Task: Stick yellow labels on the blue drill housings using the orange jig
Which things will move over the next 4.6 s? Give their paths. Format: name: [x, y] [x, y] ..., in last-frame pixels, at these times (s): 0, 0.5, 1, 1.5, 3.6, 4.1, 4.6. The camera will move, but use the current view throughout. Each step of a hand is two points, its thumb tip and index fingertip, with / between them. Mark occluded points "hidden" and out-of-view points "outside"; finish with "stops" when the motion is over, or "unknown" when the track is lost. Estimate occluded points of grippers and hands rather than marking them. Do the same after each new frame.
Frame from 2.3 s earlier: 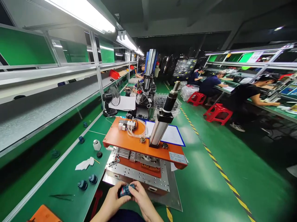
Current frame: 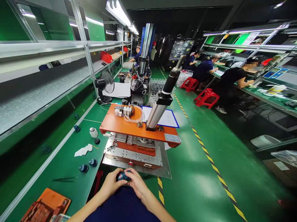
blue drill housing: [123, 176] [125, 176] [126, 177] [127, 177] [147, 146] hidden hidden
left hand: [126, 181]/[125, 173] [128, 181]/[126, 172] [128, 182]/[127, 172] [128, 182]/[127, 173] [106, 143]/[103, 143] [103, 182]/[102, 178] unknown

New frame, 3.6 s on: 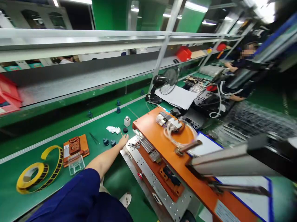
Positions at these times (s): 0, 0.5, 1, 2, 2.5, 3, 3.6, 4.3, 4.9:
blue drill housing: [90, 115] [90, 115] [90, 115] [72, 108] [64, 125] [68, 143] [76, 146] stops
clear hinged jig lid: [77, 165] [77, 165] [77, 165] [77, 165] [77, 165] [76, 165] [77, 165] [79, 152] [79, 152]
left hand: [131, 136]/[129, 135] [111, 164]/[113, 160] unknown

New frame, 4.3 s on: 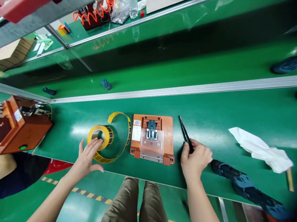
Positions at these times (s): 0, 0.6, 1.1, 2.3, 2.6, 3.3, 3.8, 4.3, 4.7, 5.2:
yellow label roll: [99, 138] [95, 141] [104, 143] [93, 143] [94, 142] [95, 142] stops
black tweezers: [186, 134] [185, 135] [201, 131] [144, 112] [145, 112] [145, 106] [149, 108] [158, 107] [180, 117] [180, 121]
left hand: [104, 158]/[104, 142] [113, 126]/[115, 119] [120, 105]/[120, 99] [115, 122]/[113, 112] [117, 122]/[119, 118] [122, 123]/[120, 128] [124, 123]/[119, 131] [122, 118]/[123, 118] [130, 126]/[130, 120] [151, 159]/[156, 150]
right hand: [187, 143]/[190, 141] [188, 144]/[189, 143] [198, 144]/[201, 142] [130, 118]/[134, 113] [132, 117]/[134, 113] [132, 112]/[135, 109] [137, 114]/[139, 111] [142, 113]/[145, 112] [164, 123]/[165, 122] [163, 128]/[165, 126]

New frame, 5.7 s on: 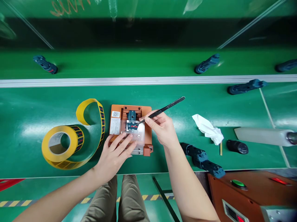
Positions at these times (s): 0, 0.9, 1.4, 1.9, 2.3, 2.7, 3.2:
black tweezers: [161, 110] [162, 111] [193, 112] [164, 120] [167, 121] stops
clear hinged jig lid: [134, 136] [134, 136] [134, 136] [131, 163] [132, 163] [132, 161] [131, 169]
left hand: [130, 152]/[136, 143] [123, 146]/[134, 136] [133, 142]/[133, 121] [124, 183]/[133, 181] [126, 173]/[132, 166] [125, 171]/[132, 165] [124, 172]/[134, 167]
right hand: [146, 118]/[147, 116] [145, 119]/[146, 118] [171, 116]/[172, 112] [158, 127]/[160, 117] [139, 133]/[131, 129] [135, 128]/[128, 126] [127, 134]/[134, 121]

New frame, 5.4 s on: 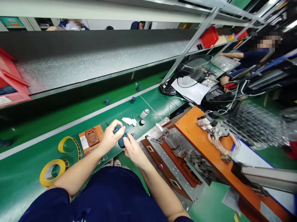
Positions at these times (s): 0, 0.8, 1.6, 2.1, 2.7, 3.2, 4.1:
blue drill housing: [121, 136] [135, 139] [183, 165] [198, 173] [181, 172] [172, 178] [172, 183]
left hand: [124, 127]/[123, 129] [135, 137]/[135, 127] [183, 171]/[176, 150] [199, 181]/[189, 163] [187, 177]/[182, 172] [175, 187]/[173, 178] [171, 188]/[170, 179]
right hand: [123, 139]/[120, 139] [130, 149]/[138, 137] [176, 173]/[190, 164] [189, 181]/[205, 174] [187, 178]/[182, 170] [182, 182]/[177, 178] [175, 181]/[172, 180]

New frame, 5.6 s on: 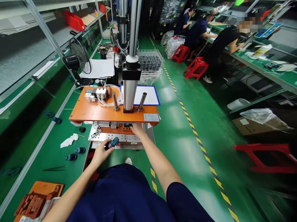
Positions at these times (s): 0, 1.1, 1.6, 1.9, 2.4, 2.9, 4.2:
blue drill housing: [128, 126] [150, 135] [117, 155] [83, 176] outside outside outside
blue drill housing: [112, 144] hidden [133, 126] hidden hidden hidden hidden
blue drill housing: [12, 171] [12, 171] [12, 171] [12, 171] [12, 171] [12, 171] outside
right hand: [129, 125]/[129, 123] [151, 135]/[149, 137] unknown

